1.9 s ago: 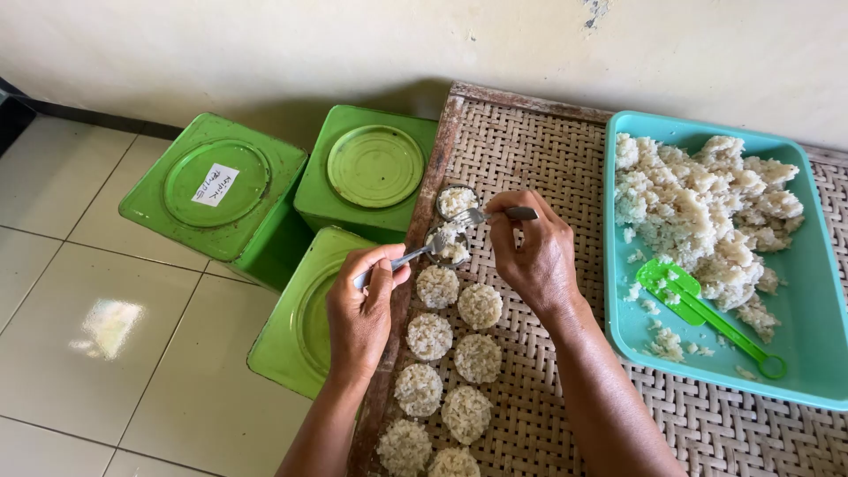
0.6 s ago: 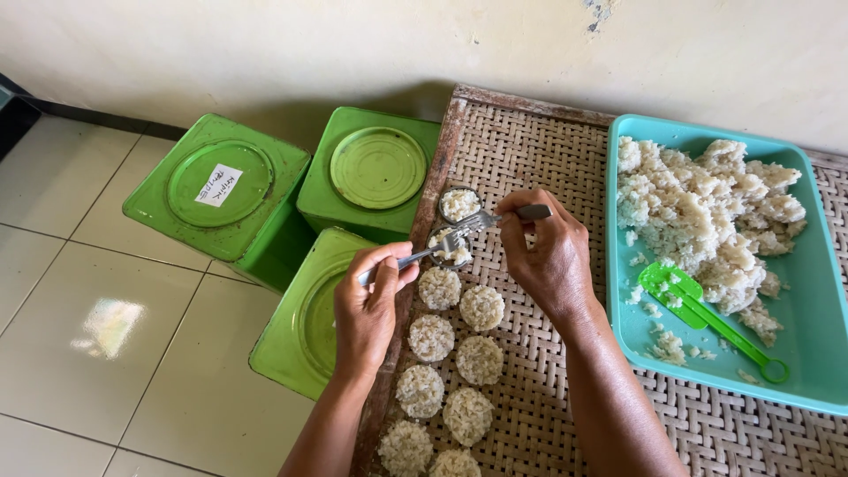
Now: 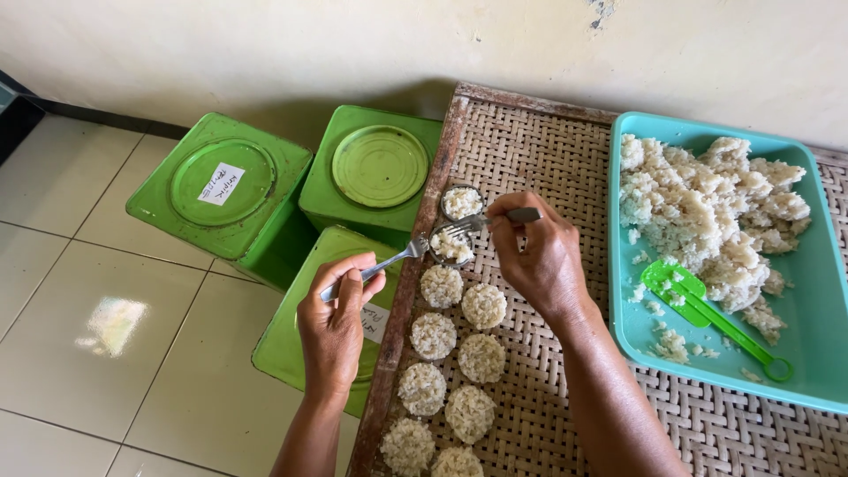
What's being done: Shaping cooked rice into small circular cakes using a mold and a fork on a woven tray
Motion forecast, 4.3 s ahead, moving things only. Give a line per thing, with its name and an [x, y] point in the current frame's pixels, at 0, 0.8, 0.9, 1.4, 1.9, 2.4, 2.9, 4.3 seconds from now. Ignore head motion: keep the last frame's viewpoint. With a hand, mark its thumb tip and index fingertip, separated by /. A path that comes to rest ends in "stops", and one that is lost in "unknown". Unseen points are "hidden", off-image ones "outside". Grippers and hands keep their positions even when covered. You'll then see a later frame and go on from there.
metal fork: [382, 266] [401, 268] [401, 267] [408, 267] [411, 263] [419, 261] [413, 272] [377, 272]
left hand: [357, 274]/[369, 261] [377, 270]/[392, 256] [379, 269]/[392, 254] [386, 271]/[401, 256] [391, 266]/[407, 252] [400, 259]/[416, 246] [390, 275]/[404, 262] [352, 279]/[364, 268]
right hand: [498, 216]/[498, 215] [514, 224]/[505, 219] [514, 221]/[504, 218] [501, 216]/[491, 213] [513, 217]/[503, 213] [515, 213]/[507, 211] [514, 221]/[503, 218] [486, 224]/[485, 216]

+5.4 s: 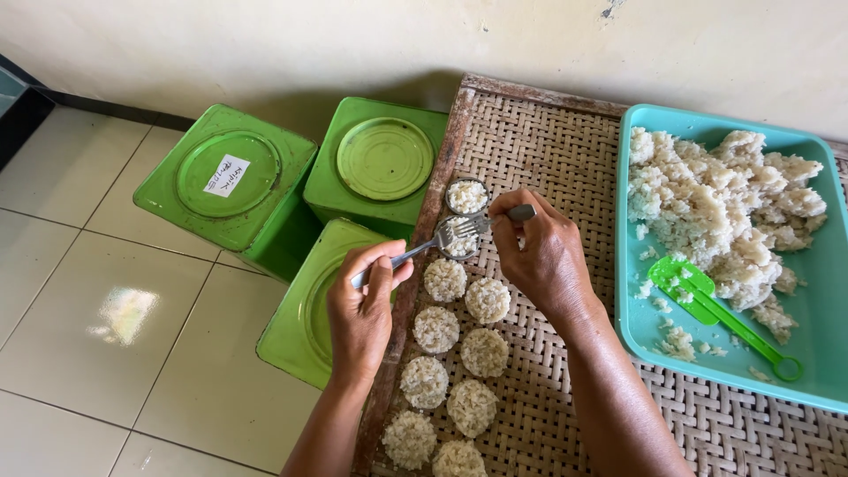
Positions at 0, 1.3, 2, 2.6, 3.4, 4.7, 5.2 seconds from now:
metal fork: [404, 257] [392, 257] [378, 252] [386, 259] [396, 266] [614, 363] [653, 414]
metal fork: [490, 221] [490, 223] [481, 224] [499, 217] [491, 231] [610, 378] [623, 440]
left hand: [384, 259]/[399, 245] [372, 259]/[387, 241] [353, 261]/[365, 239] [362, 266]/[375, 245] [374, 270]/[389, 256] [603, 371]/[619, 353] [635, 434]/[650, 425]
right hand: [503, 217]/[494, 214] [503, 220]/[493, 215] [492, 221]/[483, 217] [514, 213]/[503, 209] [509, 224]/[497, 221] [609, 397]/[597, 378] [713, 473]/[711, 461]

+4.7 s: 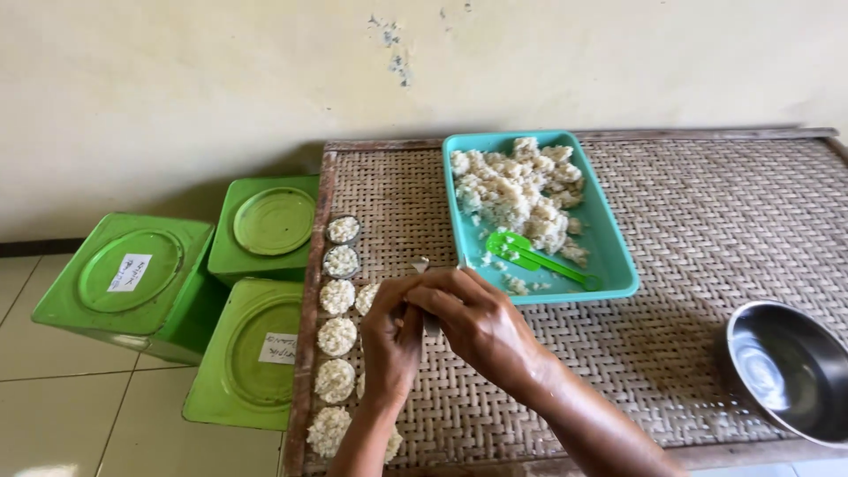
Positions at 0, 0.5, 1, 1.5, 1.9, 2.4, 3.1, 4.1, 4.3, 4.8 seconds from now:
metal fork: [435, 291] [477, 325] [476, 326] [466, 327] [465, 331] [464, 329] [457, 337] [364, 329] [302, 315] [301, 279]
metal fork: [428, 298] [463, 350] [466, 357] [454, 361] [452, 364] [450, 361] [445, 369] [352, 363] [292, 343] [291, 293]
green plastic spatula: [535, 258] [535, 258] [539, 252] [569, 197] [549, 213] [557, 216] [527, 252] [510, 242] [434, 231] [375, 230]
left hand: [431, 300]/[434, 282] [473, 345]/[474, 331] [473, 349]/[474, 338] [461, 351]/[460, 340] [460, 355]/[459, 344] [459, 354]/[458, 340] [452, 358]/[453, 346] [363, 349]/[364, 337] [303, 328]/[297, 318] [299, 285]/[294, 276]
right hand: [425, 308]/[411, 295] [509, 345]/[502, 336] [570, 271]/[580, 264] [595, 213]/[584, 195] [614, 223]/[585, 222] [591, 220]/[579, 210] [549, 258]/[539, 249] [539, 241]/[525, 239] [464, 235]/[453, 230] [401, 227]/[392, 222]

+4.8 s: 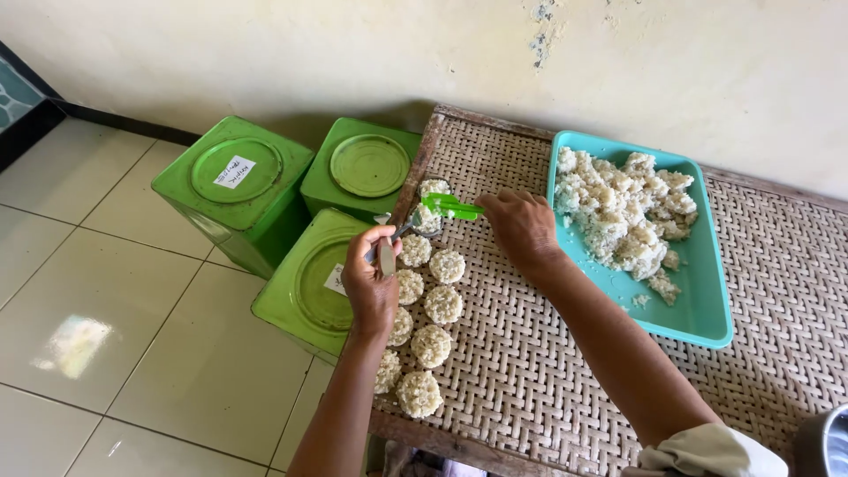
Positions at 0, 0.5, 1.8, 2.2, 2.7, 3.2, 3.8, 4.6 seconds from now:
metal fork: [396, 233] [396, 230] [418, 238] [417, 239] [423, 240] [419, 238] [420, 237] [407, 194]
metal fork: [384, 244] [382, 242] [401, 250] [401, 251] [409, 252] [403, 248] [406, 247] [394, 204]
green plastic spatula: [460, 208] [457, 206] [613, 216] [602, 228] [603, 288] [620, 278] [606, 293] [499, 183]
left hand: [392, 238]/[391, 228] [388, 233]/[391, 225] [410, 247]/[410, 235] [411, 245]/[412, 232] [421, 245]/[422, 234] [414, 242]/[415, 230] [416, 239]/[417, 227] [400, 195]/[405, 187]
right hand: [490, 211]/[482, 204] [490, 215]/[482, 207] [633, 235]/[629, 220] [624, 243]/[613, 230] [634, 294]/[616, 284] [653, 290]/[635, 279] [636, 295]/[619, 291] [523, 196]/[513, 187]

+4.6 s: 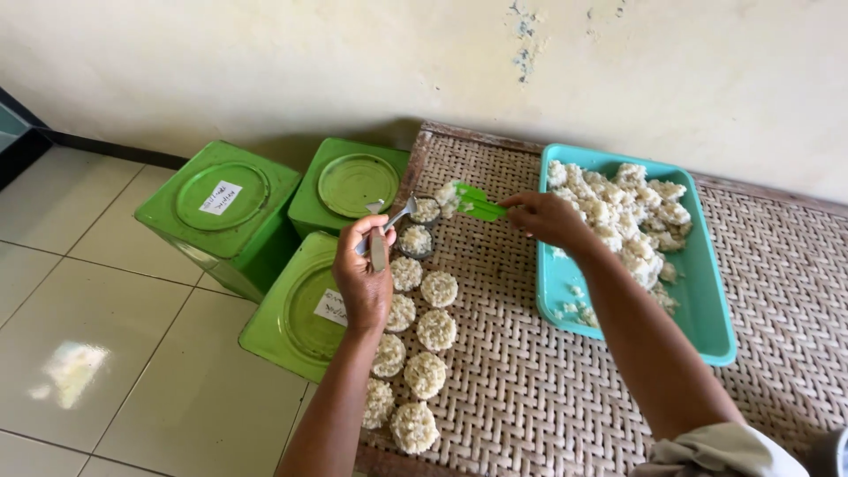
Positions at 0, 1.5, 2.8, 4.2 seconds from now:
metal fork: [390, 224] [370, 244] [370, 233] [374, 248]
metal fork: [376, 235] [355, 254] [458, 199] [444, 209]
green plastic spatula: [485, 205] [616, 293] stops
left hand: [383, 226]/[387, 218] [369, 255]/[365, 239] [356, 235]/[365, 221] [357, 254]/[366, 244]
right hand: [510, 216]/[500, 207] [645, 308]/[642, 297] [472, 189]/[469, 182] [454, 202]/[448, 196]

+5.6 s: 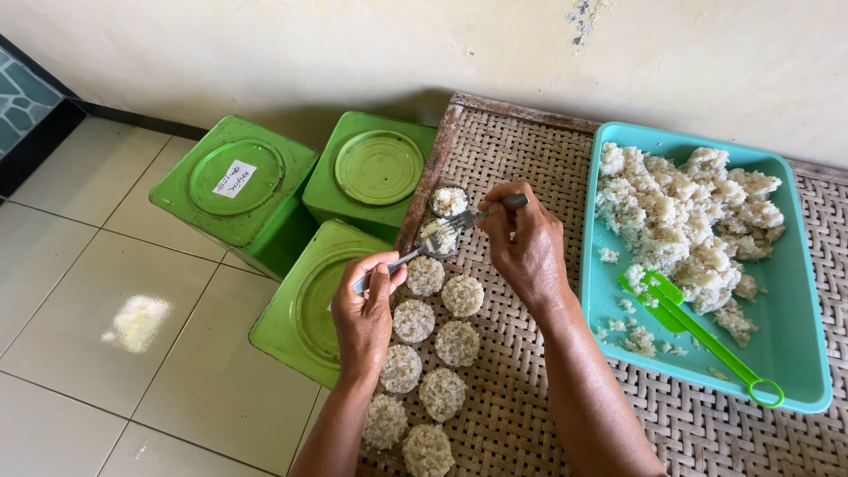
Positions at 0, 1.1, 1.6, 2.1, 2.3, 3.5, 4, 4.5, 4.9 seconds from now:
metal fork: [399, 262] [398, 262] [385, 258] [387, 251] [388, 260] [387, 275] [386, 255] [391, 256] [386, 267]
metal fork: [485, 212] [478, 218] [474, 211] [475, 208] [471, 214] [479, 215] [468, 216] [479, 210] [469, 216]
left hand: [382, 268]/[392, 258] [378, 268]/[390, 258] [368, 263]/[378, 252] [372, 258]/[380, 247] [370, 268]/[380, 255] [370, 283]/[380, 272] [367, 263]/[378, 253] [375, 261]/[386, 252] [367, 273]/[379, 262]
right hand: [498, 207]/[489, 199] [494, 213]/[483, 206] [491, 209]/[483, 203] [492, 204]/[480, 199] [490, 207]/[479, 205] [497, 208]/[485, 204] [480, 212]/[472, 208] [494, 205]/[484, 201] [486, 212]/[476, 206]

